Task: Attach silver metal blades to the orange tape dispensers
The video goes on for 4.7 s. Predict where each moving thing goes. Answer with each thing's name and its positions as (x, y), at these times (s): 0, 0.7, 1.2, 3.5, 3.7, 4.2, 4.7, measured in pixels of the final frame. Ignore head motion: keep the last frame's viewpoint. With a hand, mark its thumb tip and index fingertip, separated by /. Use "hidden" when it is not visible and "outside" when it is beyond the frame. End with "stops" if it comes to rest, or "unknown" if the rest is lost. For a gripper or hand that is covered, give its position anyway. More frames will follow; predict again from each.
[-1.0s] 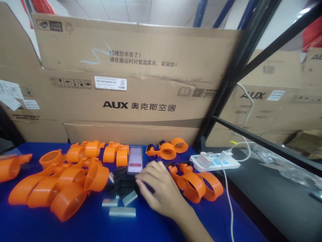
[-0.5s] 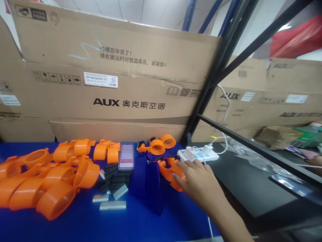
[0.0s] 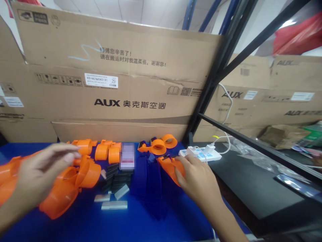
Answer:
orange tape dispenser: (174, 169) (178, 154) (120, 172) (119, 193) (122, 194) (126, 198) (128, 192)
left hand: (73, 153)/(75, 147) (143, 173)/(145, 162) (116, 144)/(120, 143) (124, 156)/(124, 164) (125, 156)/(125, 162) (132, 161)/(132, 167) (132, 162)/(131, 170)
right hand: (180, 165)/(178, 161) (183, 153)/(180, 144) (129, 165)/(133, 152) (172, 172)/(172, 172) (147, 165)/(147, 155) (139, 166)/(136, 159) (139, 168)/(136, 158)

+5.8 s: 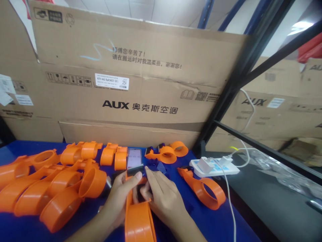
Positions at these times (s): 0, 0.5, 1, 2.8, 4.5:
orange tape dispenser: (139, 216) (137, 217) (131, 216) (120, 212) (124, 194)
small blue plastic clip: hidden (143, 178) (179, 156) hidden hidden
left hand: (142, 171)/(142, 174) (140, 170)/(141, 176) (138, 168)/(139, 178) (127, 158)/(128, 178) (124, 155)/(124, 167)
right hand: (150, 181)/(143, 165) (149, 181)/(147, 169) (178, 157)/(174, 158) (144, 172)/(142, 171) (133, 222)/(134, 172)

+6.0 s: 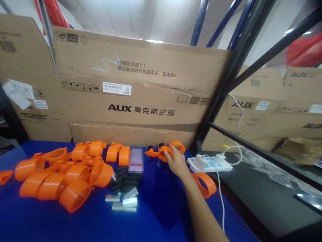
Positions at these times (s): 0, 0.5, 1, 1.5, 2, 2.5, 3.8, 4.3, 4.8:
orange tape dispenser: (162, 153) (162, 153) (162, 153) (165, 145) (146, 156) (135, 187) hidden (124, 202) (130, 209)
blue plastic sheet: hidden hidden hidden hidden hidden (139, 169) (147, 170) (178, 166) hidden
glossy black blade cover: hidden hidden hidden hidden (127, 144) (137, 152) hidden (135, 163) (140, 166)
right hand: (166, 150)/(169, 144) (165, 151)/(168, 143) (166, 149)/(167, 145) (170, 146)/(171, 139) (157, 162)/(160, 151) (149, 163)/(147, 166) (152, 164)/(155, 169) (183, 156)/(185, 150) (183, 178)/(183, 181)

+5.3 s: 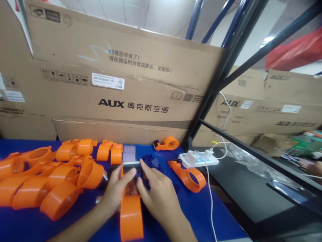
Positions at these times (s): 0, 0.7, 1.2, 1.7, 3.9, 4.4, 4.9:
orange tape dispenser: (131, 210) (133, 216) (134, 214) (132, 214) hidden (104, 178) (119, 192)
glossy black blade cover: (131, 166) (136, 174) (134, 171) (133, 171) (144, 158) (130, 172) hidden
left hand: (136, 168)/(134, 167) (139, 174)/(138, 181) (140, 172)/(140, 180) (139, 171)/(138, 181) unknown
right hand: (143, 176)/(141, 159) (148, 189)/(145, 167) (148, 184)/(142, 168) (147, 183)/(142, 169) (146, 161)/(144, 154) (131, 172)/(131, 172) (141, 153)/(136, 152)

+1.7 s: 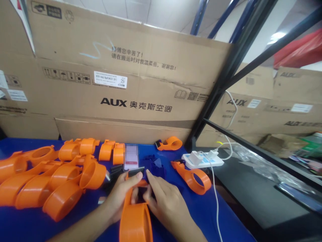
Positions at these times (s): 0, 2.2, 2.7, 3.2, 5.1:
orange tape dispenser: (135, 216) hidden (104, 181) (120, 195) hidden
glossy black blade cover: (136, 171) (148, 158) (133, 172) hidden hidden
silver metal blade: hidden hidden hidden (131, 150) (124, 162)
right hand: (151, 185)/(146, 170) (150, 162)/(148, 155) (134, 173)/(134, 172) (144, 154)/(140, 153) (121, 164)/(119, 167)

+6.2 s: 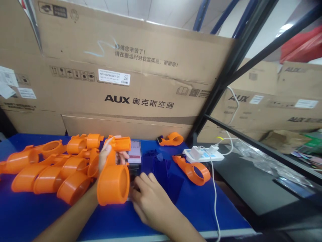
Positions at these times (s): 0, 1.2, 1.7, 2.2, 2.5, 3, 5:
orange tape dispenser: (114, 178) hidden (48, 135) stops
orange tape dispenser: (172, 139) (172, 139) (168, 139) (169, 139) (165, 140) (164, 138) hidden
right hand: (135, 194)/(135, 195) (157, 158)/(155, 145) (170, 138)/(170, 134) (169, 135)/(173, 133) (165, 136)/(172, 133) (165, 135)/(171, 133) (158, 140)/(157, 143)

